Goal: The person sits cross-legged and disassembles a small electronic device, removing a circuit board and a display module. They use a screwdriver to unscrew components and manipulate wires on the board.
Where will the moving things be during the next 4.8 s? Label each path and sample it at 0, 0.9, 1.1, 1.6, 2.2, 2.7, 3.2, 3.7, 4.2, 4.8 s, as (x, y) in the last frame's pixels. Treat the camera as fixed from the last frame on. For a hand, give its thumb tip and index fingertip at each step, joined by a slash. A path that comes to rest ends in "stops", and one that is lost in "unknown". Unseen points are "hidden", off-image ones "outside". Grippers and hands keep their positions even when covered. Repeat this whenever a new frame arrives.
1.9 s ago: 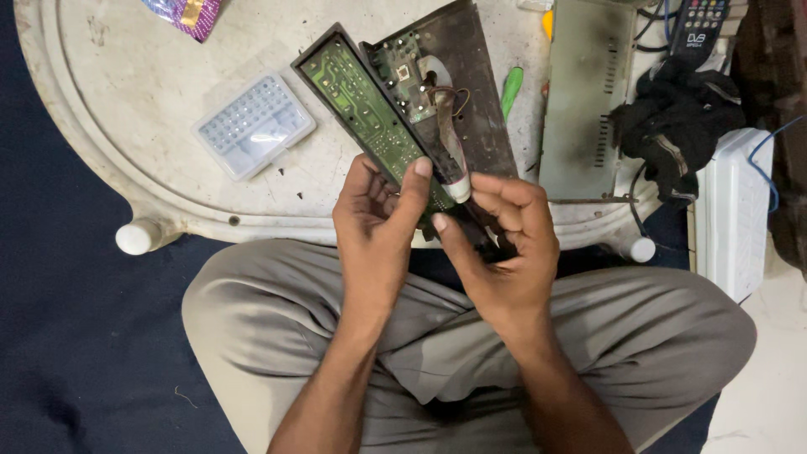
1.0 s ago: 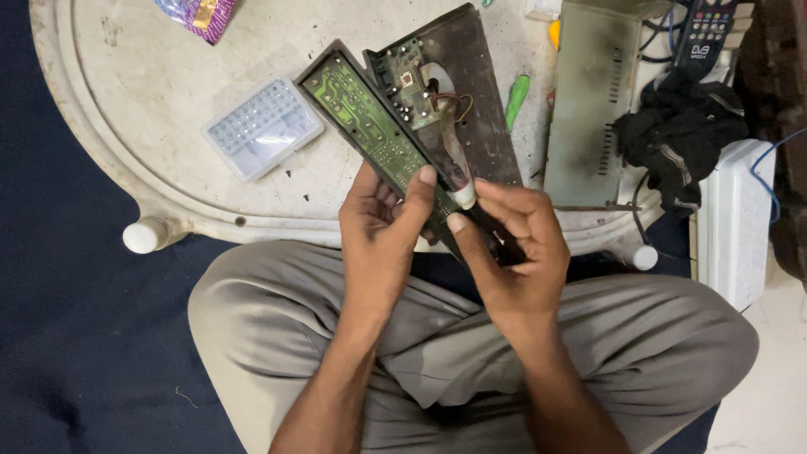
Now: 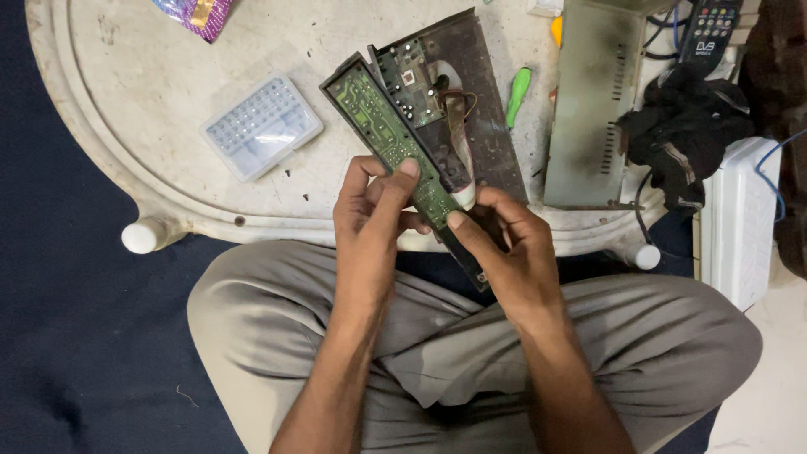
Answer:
black front panel with green circuit board: (409, 166) (414, 154) (414, 151) (414, 146) (417, 144) (418, 146) (423, 155) (434, 159) (435, 159) (444, 157)
left hand: (406, 167)/(405, 178) (418, 174)/(409, 174) (419, 173)/(411, 175) (417, 166)/(410, 179) (419, 162)/(415, 180) (417, 159)/(416, 182) (425, 158)/(426, 182) (435, 168)/(444, 174) (436, 165)/(450, 170) (442, 162)/(433, 186)
right hand: (452, 219)/(454, 206) (436, 205)/(450, 144) (442, 204)/(456, 148) (440, 203)/(460, 149) (440, 199)/(465, 143) (441, 196)/(468, 144) (450, 195)/(461, 141) (458, 186)/(463, 143) (459, 185)/(465, 144) (466, 184)/(472, 143)

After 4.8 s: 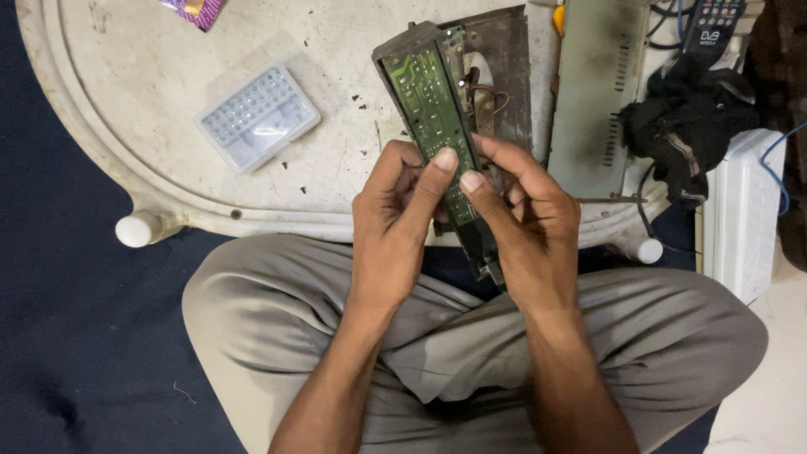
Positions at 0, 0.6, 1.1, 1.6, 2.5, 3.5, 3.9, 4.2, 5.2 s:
black front panel with green circuit board: (448, 154) (462, 162) (480, 160) (468, 172) (456, 168) (448, 156) (448, 154) (452, 154) (453, 149)
dark metal chassis with electronics: (480, 122) (481, 134) (477, 144) (488, 123) stops
left hand: (446, 160)/(436, 184) (457, 164)/(453, 183) (373, 164)/(369, 146) (360, 152)/(352, 151) (449, 159)/(443, 136) (450, 151)/(436, 136) (450, 153)/(446, 126) (462, 159)/(454, 131) (454, 157)/(445, 128)
right hand: (469, 182)/(475, 141) (475, 184)/(488, 144) (484, 180)/(499, 143) (471, 184)/(485, 150) (467, 186)/(479, 147) (462, 189)/(481, 146) (461, 199)/(481, 144) (469, 194)/(487, 137) (458, 193)/(479, 135)

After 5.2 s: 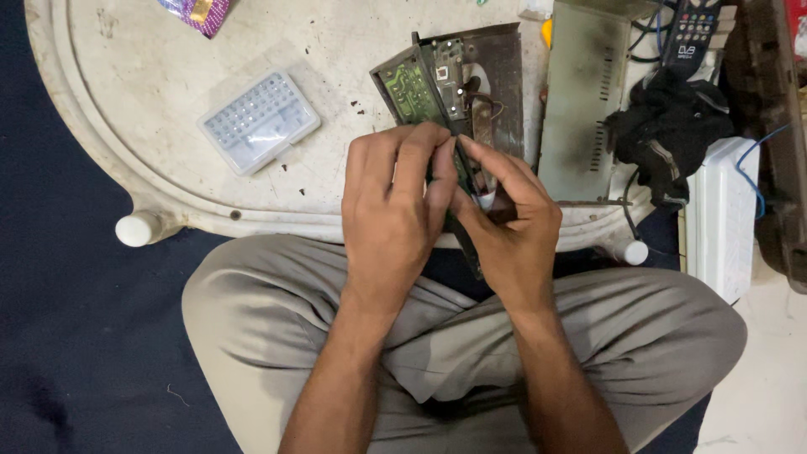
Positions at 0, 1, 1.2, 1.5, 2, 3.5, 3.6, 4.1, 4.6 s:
black front panel with green circuit board: (445, 151) (449, 152) (448, 157) (448, 153) (452, 151) (461, 157) (462, 156) (455, 162) (458, 153)
left hand: (446, 156)/(438, 129) (452, 146)/(444, 129) (453, 150)/(445, 126) (452, 147)/(446, 127) (451, 145)/(450, 119) (455, 160)/(459, 116) (451, 163)/(458, 116) (453, 150)/(447, 117) (445, 148)/(442, 124)
right hand: (450, 192)/(470, 138) (455, 186)/(475, 136) (454, 190)/(470, 135) (450, 188)/(469, 134) (455, 185)/(472, 130) (464, 178)/(482, 125) (465, 176)/(483, 126) (459, 180)/(476, 131) (457, 179)/(477, 129)

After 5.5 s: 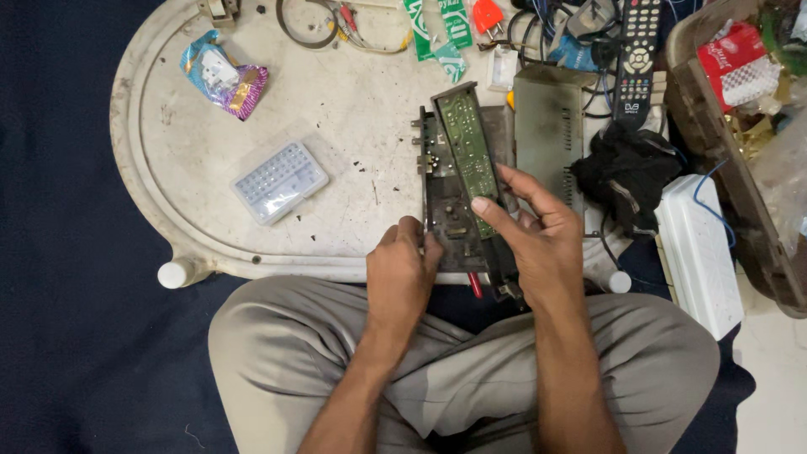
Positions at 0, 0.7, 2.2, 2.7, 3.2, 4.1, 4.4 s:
black front panel with green circuit board: (479, 189) (532, 155) (412, 192) (415, 195) (422, 189) (437, 201) (436, 198)
dark metal chassis with electronics: (464, 189) (469, 142) (404, 185) stops
green-handled screwdriver: hidden hidden (479, 151) (479, 151) (493, 126) (367, 183) (406, 180)
left hand: (433, 234)/(420, 232) (430, 190)/(418, 184) (377, 225)/(357, 224) (474, 184)/(464, 169) (477, 154)/(468, 151) (368, 213)/(354, 188) (403, 215)/(382, 194)
right hand: (478, 206)/(491, 166) (521, 179)/(541, 135) (414, 209)/(424, 174) (418, 215)/(435, 188) (425, 213)/(439, 195) (433, 209)/(445, 174) (433, 210)/(446, 175)

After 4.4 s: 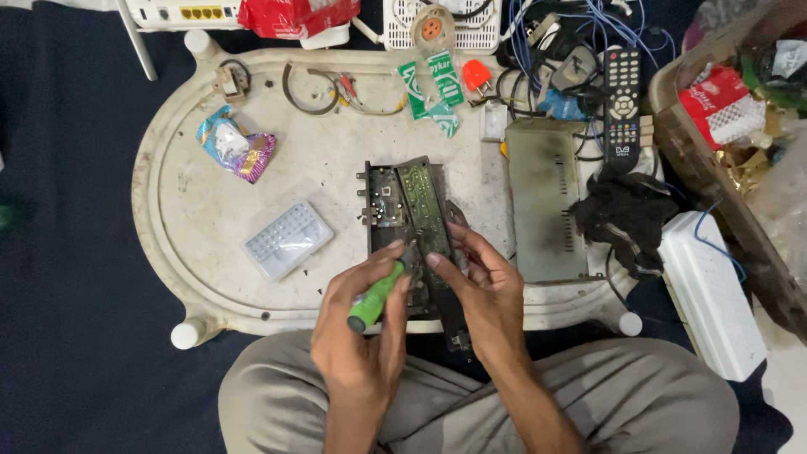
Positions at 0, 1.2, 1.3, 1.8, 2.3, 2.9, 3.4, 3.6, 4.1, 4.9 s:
green-handled screwdriver: (386, 285) (412, 259) (405, 264) (415, 271) (432, 285) (433, 264) (426, 264) (443, 269) (412, 287) (404, 282)
left hand: (400, 276)/(377, 260) (427, 283)/(415, 268) (427, 285)/(421, 269) (419, 276)/(412, 258) (434, 290)/(430, 272) (425, 290)/(411, 281) (396, 293)/(375, 295) (436, 306)/(406, 311) (404, 320)/(370, 318) (411, 308)/(391, 292)

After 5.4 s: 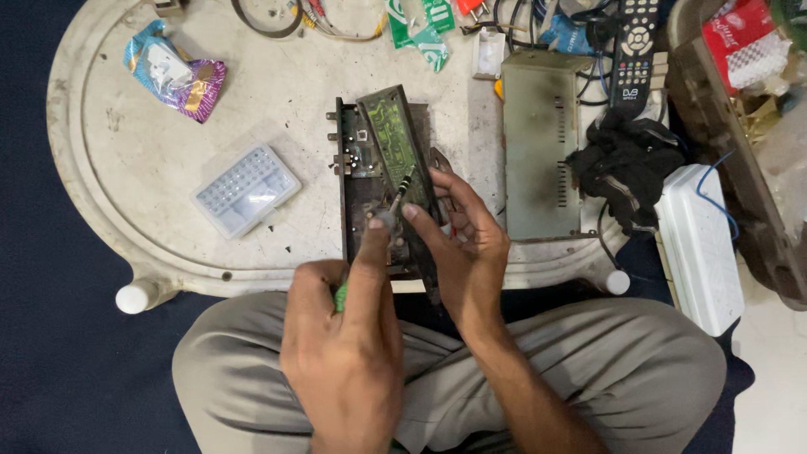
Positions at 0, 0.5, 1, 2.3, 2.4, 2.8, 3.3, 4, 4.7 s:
green-handled screwdriver: (372, 246) (377, 237) (370, 233) (398, 210) (389, 213) (406, 217) (408, 212) (405, 216) (415, 217)
left hand: (384, 267)/(371, 223) (389, 255)/(375, 234) (376, 265)/(365, 233) (415, 226)/(369, 230) (404, 230)/(347, 241) (427, 241)/(391, 253) (432, 242)/(391, 231) (430, 243)/(378, 226) (460, 254)/(408, 247)
right hand: (409, 212)/(428, 171) (403, 216)/(418, 173) (404, 214)/(420, 171) (408, 216)/(420, 176) (406, 217)/(420, 176) (410, 216)/(424, 177) (410, 216)/(424, 179) (411, 215)/(424, 179) (437, 212)/(429, 182)

